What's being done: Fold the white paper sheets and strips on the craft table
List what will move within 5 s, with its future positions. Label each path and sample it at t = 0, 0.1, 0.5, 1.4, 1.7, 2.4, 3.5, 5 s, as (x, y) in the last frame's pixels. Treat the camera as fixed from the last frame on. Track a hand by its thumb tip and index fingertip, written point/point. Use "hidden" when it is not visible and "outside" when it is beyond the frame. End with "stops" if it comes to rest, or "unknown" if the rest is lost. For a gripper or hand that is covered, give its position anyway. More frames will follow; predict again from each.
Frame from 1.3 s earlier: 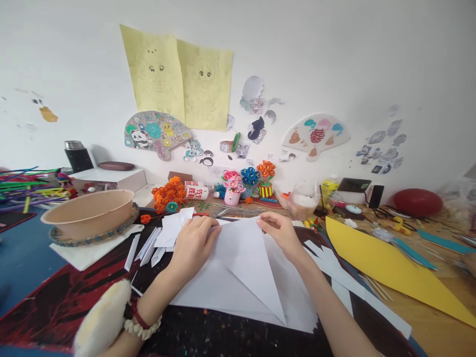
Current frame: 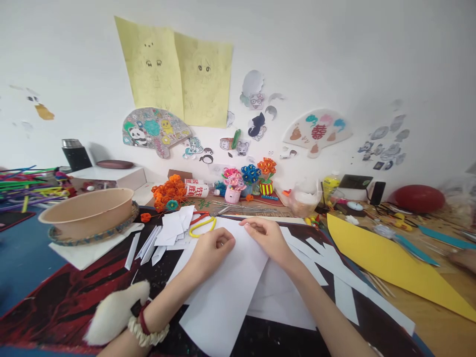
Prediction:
white paper sheet: (227, 280) (227, 280) (226, 279) (228, 272) (228, 273) (229, 272) (228, 274) (249, 243)
left hand: (235, 241)/(234, 247) (236, 241)/(235, 247) (238, 242)/(236, 250) (235, 242)/(232, 252) (234, 242)/(231, 253) (234, 241)/(232, 252) (234, 240)/(235, 249) (221, 230)/(220, 239)
right hand: (245, 227)/(240, 227) (245, 226)/(241, 226) (248, 222)/(249, 227) (256, 220)/(254, 224) (256, 221)/(255, 226) (256, 222)/(257, 227) (251, 225)/(251, 227) (276, 207)/(275, 209)

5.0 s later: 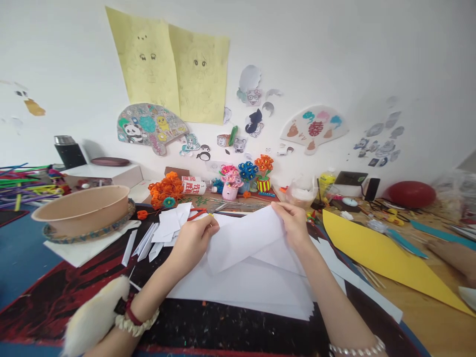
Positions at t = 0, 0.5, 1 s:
white paper sheet: (245, 239) (250, 242) (255, 256)
left hand: (217, 226)/(216, 235) (213, 228)/(215, 232) (241, 264)/(249, 235)
right hand: (272, 204)/(271, 205) (265, 210)/(265, 211) (254, 215)/(253, 218)

